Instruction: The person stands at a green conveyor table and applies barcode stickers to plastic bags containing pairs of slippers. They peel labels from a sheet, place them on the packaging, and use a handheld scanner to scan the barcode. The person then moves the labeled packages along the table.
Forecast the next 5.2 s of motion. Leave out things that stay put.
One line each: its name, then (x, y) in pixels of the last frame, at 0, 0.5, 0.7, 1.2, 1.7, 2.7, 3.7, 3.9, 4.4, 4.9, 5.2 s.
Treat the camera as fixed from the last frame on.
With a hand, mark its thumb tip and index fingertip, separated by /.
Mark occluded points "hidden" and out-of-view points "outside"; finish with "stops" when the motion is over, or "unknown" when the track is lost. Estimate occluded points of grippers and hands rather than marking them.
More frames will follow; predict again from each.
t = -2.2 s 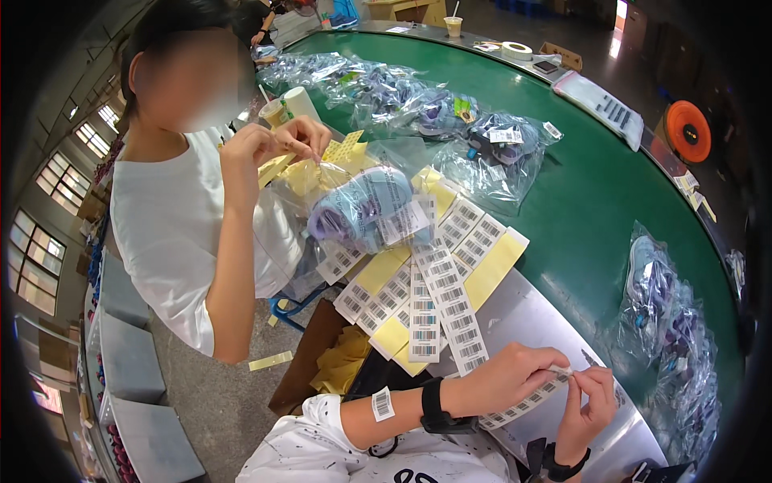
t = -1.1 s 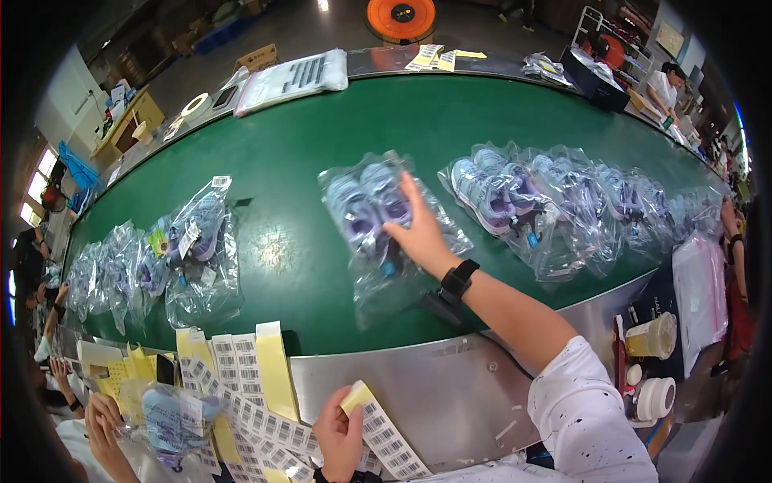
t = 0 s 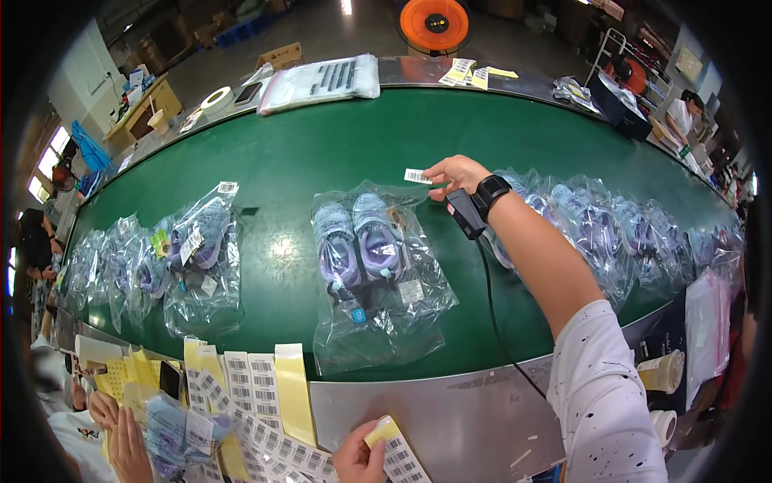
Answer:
barcode label strip with yellow backing: (398, 453) (405, 454) (402, 457) (399, 479) (415, 471) (411, 459) (422, 443) (429, 442) (428, 453) (420, 409) (442, 418)
bagged pair of blue shoes: (525, 217) (525, 217) (525, 217) (470, 241) (428, 267) stops
bagged pair of blue shoes: (594, 232) (594, 232) (594, 232) (594, 232) (594, 232) (594, 232) (594, 232) (594, 232) (554, 239) (464, 244) (464, 244)
white barcode sticker: (417, 176) (413, 192) (371, 195) stops
white barcode sticker: hidden hidden hidden hidden (406, 454) (503, 240) (433, 185) (447, 186) (449, 193) stops
left hand: (380, 440)/(375, 421) (387, 439)/(379, 419) (387, 437)/(379, 415) (380, 445)/(370, 426) (405, 445)/(402, 430) (399, 431)/(387, 407) (412, 436)/(406, 413) (415, 432)/(409, 412) (411, 435)/(409, 421) (412, 422)/(409, 408) (436, 432)/(429, 414)
right hand: (425, 172)/(427, 176) (413, 192)/(415, 180) (427, 172)/(430, 140) (494, 223)/(490, 196) (428, 449)/(430, 442) (490, 204)/(489, 206) (427, 185)/(433, 183) (434, 184)/(441, 172) (563, 222)/(566, 205) (441, 436)/(451, 425) (457, 434)/(468, 423)

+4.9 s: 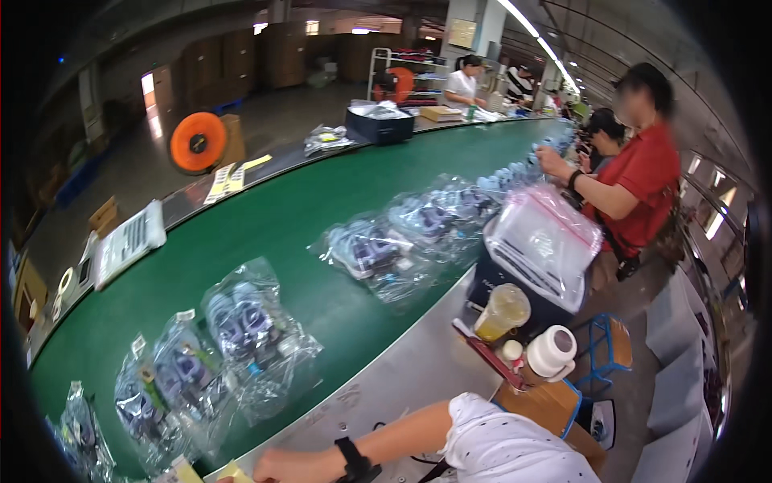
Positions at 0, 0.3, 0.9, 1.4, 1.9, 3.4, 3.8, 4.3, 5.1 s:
barcode label strip with yellow backing: (235, 475) (250, 476) outside outside (314, 482) (328, 479) (335, 472) (333, 472) (343, 465)
bagged pair of blue shoes: (374, 251) (374, 251) (374, 251) (374, 251) (374, 251) (263, 319) (237, 339) stops
white barcode sticker: hidden (254, 480) outside (242, 376) (244, 293) (220, 287) stops
white barcode sticker: hidden hidden hidden hidden hidden hidden (292, 448) (260, 283) (280, 266)
left hand: outside/(231, 476) outside/(244, 476) outside (270, 479)/(253, 462) (274, 475)/(255, 463) (282, 466)/(275, 457) (287, 463)/(280, 454) (298, 463)/(278, 450) (309, 459)/(293, 447)
right hand: outside/(276, 480) outside/(280, 475) (267, 476)/(266, 471) (274, 468)/(277, 465) (249, 284)/(252, 280) (270, 353)/(263, 330) (301, 446)/(301, 442) (291, 288)/(291, 290) (288, 270)/(291, 263)

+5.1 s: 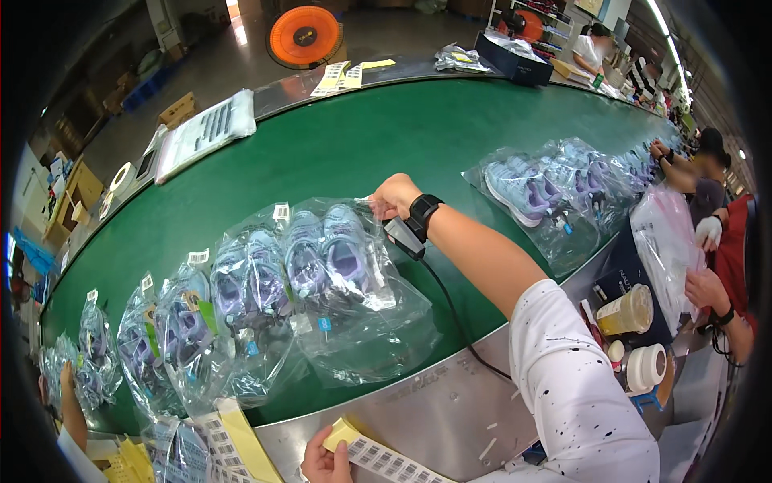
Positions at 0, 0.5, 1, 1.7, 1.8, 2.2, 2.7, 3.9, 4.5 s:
barcode label strip with yellow backing: (380, 459) (383, 451) (377, 466) (384, 480) (380, 476) (387, 456) (392, 454) (414, 452) (418, 441)
bagged pair of blue shoes: (531, 199) (538, 182) (353, 285) (371, 258) stops
white barcode sticker: (365, 200) (324, 220) stops
white barcode sticker: hidden hidden hidden outside outside (425, 171) (388, 176) (404, 184) (404, 184)
white barcode sticker: hidden hidden hidden hidden hidden hidden hidden (380, 430) (484, 186)
left hand: (343, 444)/(328, 426) (354, 432)/(341, 414) (340, 448)/(329, 431) (355, 461)/(321, 429) (353, 459)/(317, 427) (355, 445)/(324, 419) (359, 441)/(332, 417) (373, 434)/(360, 421) (384, 431)/(360, 410)
right hand: (370, 198)/(375, 190) (539, 160)/(537, 152) (394, 275)/(382, 244) (371, 454)/(362, 453) (370, 445)/(367, 442) (429, 173)/(426, 179) (391, 176)/(394, 168) (398, 426)/(392, 420) (478, 183)/(472, 188)

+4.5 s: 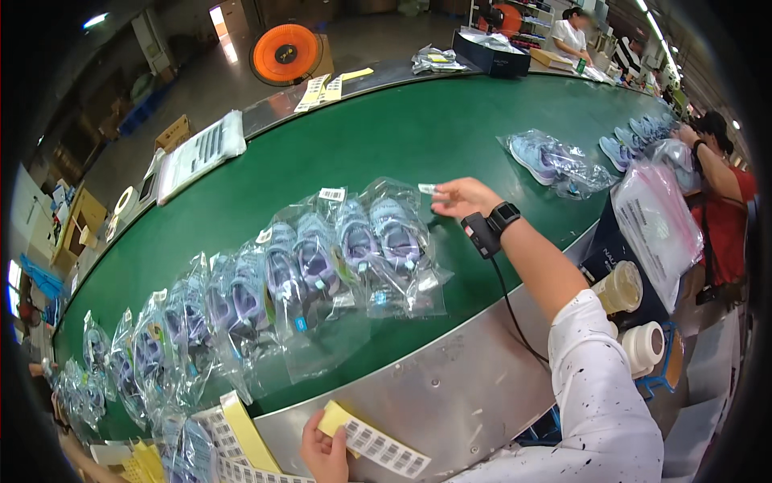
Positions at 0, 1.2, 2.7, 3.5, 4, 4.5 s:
barcode label strip with yellow backing: (374, 444) (387, 433) (389, 418) (394, 406) (406, 404) (415, 402)
bagged pair of blue shoes: (555, 164) (555, 167) (429, 219) stops
white barcode sticker: (428, 188) (370, 205) stops
white barcode sticker: hidden hidden (401, 264) (444, 169) (453, 167) (437, 177)
left hand: (340, 433)/(318, 412) (361, 425)/(335, 403) (373, 419)/(346, 395) (384, 413)/(367, 396) (393, 408)/(377, 393) (402, 405)/(386, 391)
right hand: (431, 186)/(428, 191) (504, 158)/(506, 143) (423, 249)/(422, 248) (446, 166)/(443, 170) (457, 169)/(456, 169) (440, 174)/(440, 177)

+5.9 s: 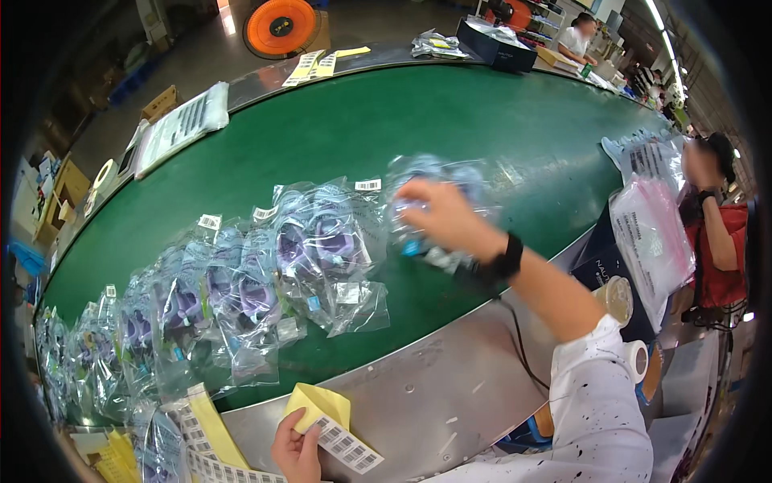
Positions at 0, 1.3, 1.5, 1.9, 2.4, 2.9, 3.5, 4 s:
barcode label strip with yellow backing: (332, 429) (332, 363) (354, 403) (339, 445) (328, 435) (330, 433) (301, 409) (315, 417)
bagged pair of blue shoes: (440, 199) (385, 228) stops
white barcode sticker: hidden (345, 340) (335, 357) (428, 142) (454, 146) (424, 178) (411, 190) (411, 190)
left hand: (313, 429)/(299, 412) (336, 423)/(316, 396) (322, 417)/(314, 396) (319, 423)/(321, 422) (319, 426)/(309, 411) (313, 423)/(306, 411) (309, 428)/(307, 420) (320, 427)/(324, 421)
right hand: (411, 219)/(403, 204) (374, 327)/(375, 323) (366, 336)/(361, 335) (448, 173)/(458, 149) (445, 175)/(457, 155) (431, 176)/(434, 176) (541, 166)/(544, 164) (574, 176)/(576, 175)

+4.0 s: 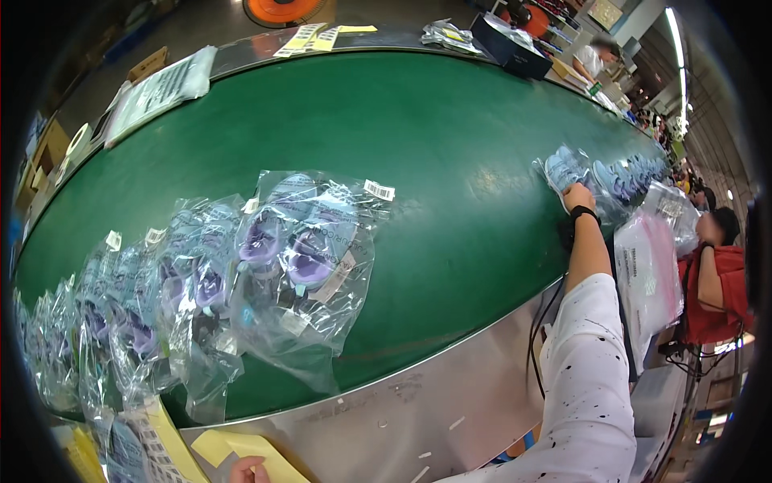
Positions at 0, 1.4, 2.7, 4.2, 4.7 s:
barcode label strip with yellow backing: (251, 452) (316, 465) (329, 456) (324, 445) (317, 456)
bagged pair of blue shoes: (577, 181) (368, 253) stops
bagged pair of blue shoes: (124, 453) (124, 453) (124, 453) (140, 451) outside
white barcode sticker: hidden (317, 482) (415, 148) hidden hidden
left hand: (255, 463)/(261, 456) (323, 462)/(300, 432) (319, 455)/(312, 437) outside unknown
right hand: (566, 192)/(567, 191) (343, 472)/(340, 473) (420, 143)/(422, 145) (371, 476)/(352, 436) (372, 474)/(358, 442)

